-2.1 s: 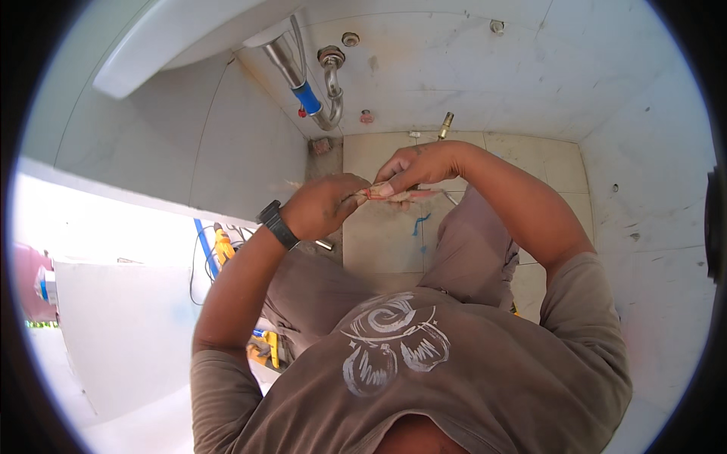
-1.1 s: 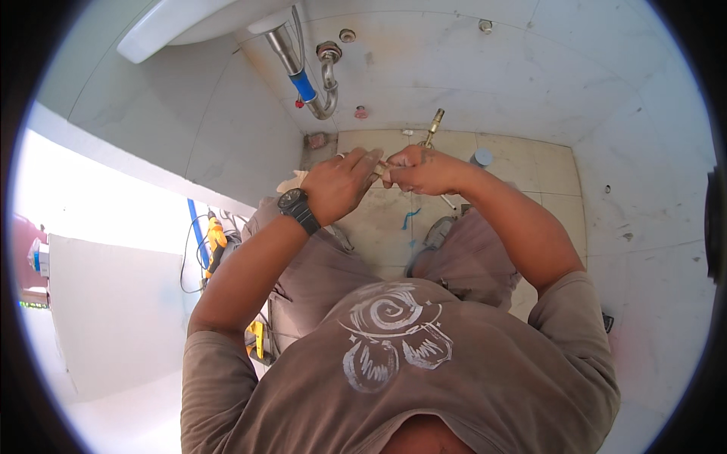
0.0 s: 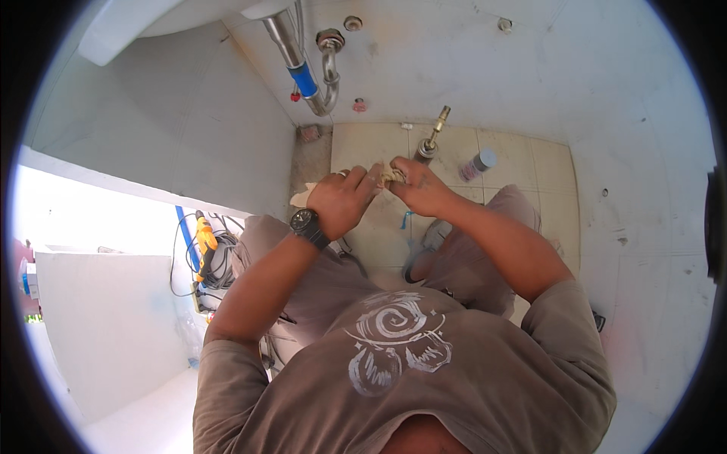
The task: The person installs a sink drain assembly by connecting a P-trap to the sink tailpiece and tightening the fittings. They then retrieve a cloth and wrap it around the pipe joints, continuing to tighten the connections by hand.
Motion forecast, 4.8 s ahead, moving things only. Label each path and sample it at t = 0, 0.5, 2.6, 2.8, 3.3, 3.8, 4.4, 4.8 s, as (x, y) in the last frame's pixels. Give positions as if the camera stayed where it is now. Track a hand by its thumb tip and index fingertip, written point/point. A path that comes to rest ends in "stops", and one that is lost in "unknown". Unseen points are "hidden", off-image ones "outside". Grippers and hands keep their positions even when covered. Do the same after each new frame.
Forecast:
beige cloth strip with red print: (389, 177) (387, 179) (376, 172) (369, 170) (357, 157) (365, 90) (362, 69) (350, 68)
left hand: (372, 195)/(375, 168) (377, 188)/(375, 176) (361, 178)/(366, 184) (354, 165)/(364, 186) (344, 156)/(355, 166) (313, 129)/(306, 124) (299, 56)/(306, 66) (315, 44)/(324, 53)
right hand: (386, 185)/(390, 173) (392, 177)/(389, 178) (395, 181)/(401, 177) (387, 176)/(393, 159) (373, 161)/(374, 139) (395, 97)/(398, 101) (374, 74)/(375, 79) (357, 72)/(362, 76)

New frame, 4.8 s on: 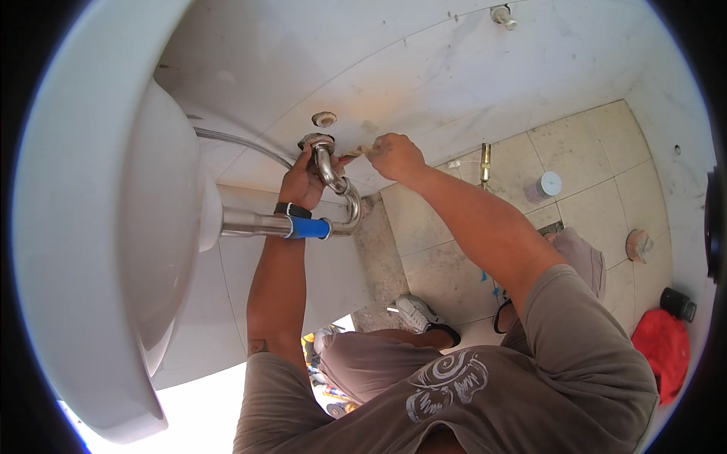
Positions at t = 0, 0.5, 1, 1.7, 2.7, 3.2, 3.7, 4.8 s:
beige cloth strip with red print: (358, 152) (353, 156) (345, 153) (337, 155) (299, 166) (294, 167) (288, 166) (294, 160)
chrome pipe flange ring: (319, 143) (318, 143) (326, 162) (328, 169) stops
left hand: (306, 147)/(324, 146) (307, 149)/(325, 143) (310, 160)/(327, 158) (309, 163)/(324, 160) (309, 163)/(313, 158) (307, 162)/(311, 158) (307, 160)/(311, 156) (313, 159)/(315, 153)
right hand: (366, 155)/(376, 151) (365, 160)/(374, 155) (356, 156)/(363, 157) (333, 155)/(341, 164) (338, 155)/(343, 154) (334, 153)/(336, 148) (332, 150)/(339, 147) (340, 154)/(342, 147)

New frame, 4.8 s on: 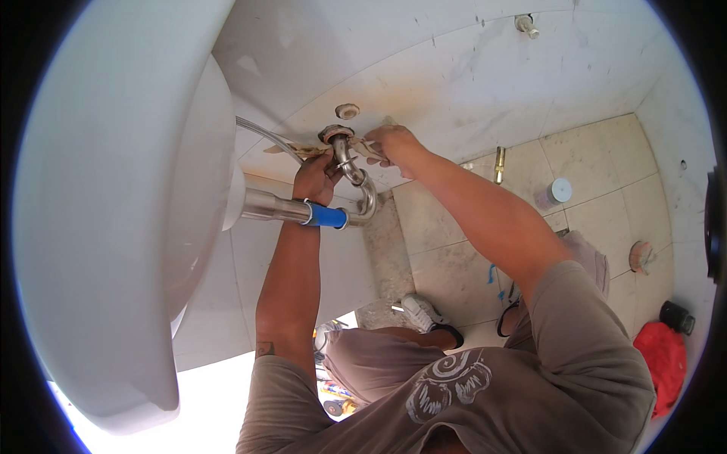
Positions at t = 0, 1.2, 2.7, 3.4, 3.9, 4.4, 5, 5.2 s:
left hand: (330, 151)/(332, 145) (326, 139)/(331, 142) (330, 144)/(331, 154) (331, 140)/(324, 154) (332, 143)/(330, 149) (329, 157)/(332, 153) (330, 157)/(327, 161) (331, 156)/(329, 161)
right hand: (358, 147)/(360, 141) (351, 145)/(348, 137) (345, 144)/(339, 136) (362, 155)/(346, 146) (354, 140)/(363, 139) (352, 144)/(356, 142) stops

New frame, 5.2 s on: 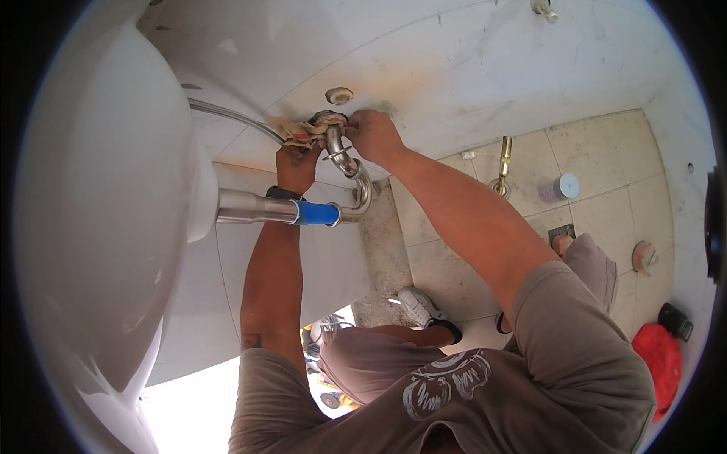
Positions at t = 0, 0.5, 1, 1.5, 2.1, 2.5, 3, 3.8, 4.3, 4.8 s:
left hand: (323, 144)/(321, 149) (322, 141)/(321, 143) (319, 141)/(326, 137) (319, 150)/(322, 144) (323, 148)/(321, 144) (321, 143)/(322, 145) (326, 148)/(324, 138) (325, 159)/(329, 141) (318, 160)/(326, 139) (317, 144)/(325, 139)
right hand: (348, 131)/(351, 131) (344, 131)/(350, 131) (344, 134)/(350, 131) (339, 137)/(347, 139) (338, 136)/(341, 142) (338, 140)/(344, 146) (337, 136)/(340, 143) (342, 129)/(348, 138) (352, 139)/(355, 136) (339, 140)/(337, 143)

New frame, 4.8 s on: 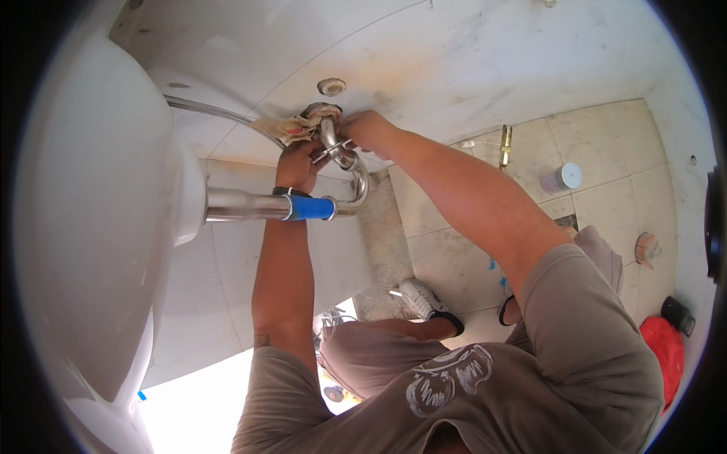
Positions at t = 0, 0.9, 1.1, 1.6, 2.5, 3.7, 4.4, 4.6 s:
beige cloth strip with red print: (295, 128) (286, 133) (287, 132) (285, 132) (281, 135) (303, 128) (303, 134) (305, 126)
left hand: (312, 137)/(320, 131) (313, 140)/(312, 131) (314, 142)/(311, 134) (319, 143)/(318, 136) (307, 139)/(308, 126) (312, 134)/(307, 125) (299, 136)/(290, 119) (305, 134)/(301, 119)
right hand: (334, 131)/(332, 135) (333, 132)/(329, 134) (334, 135)/(334, 135) (337, 130)/(339, 128) (332, 128)/(340, 131) (321, 138)/(308, 114) (329, 136)/(323, 129) (326, 132)/(320, 129)

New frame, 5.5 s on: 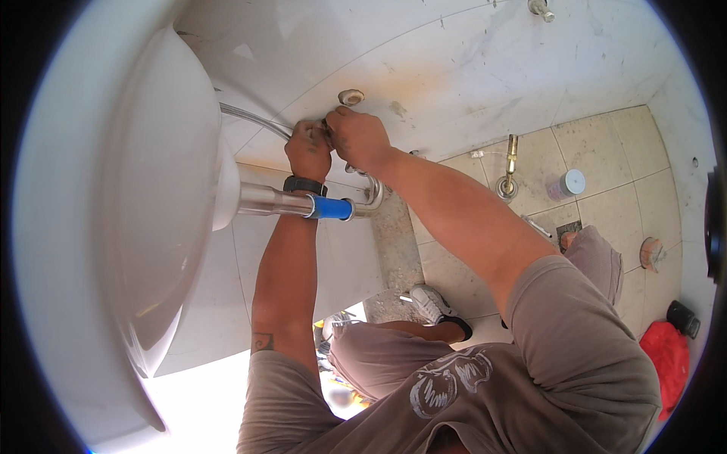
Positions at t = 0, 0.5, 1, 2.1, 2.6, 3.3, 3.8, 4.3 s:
beige cloth strip with red print: (325, 128) (328, 148) (329, 147) (327, 146) stops
left hand: (317, 125)/(317, 126) (322, 131)/(323, 132) (328, 138)/(332, 136) (329, 139)/(331, 139) (328, 141)/(323, 134) (327, 146)/(333, 138) stops

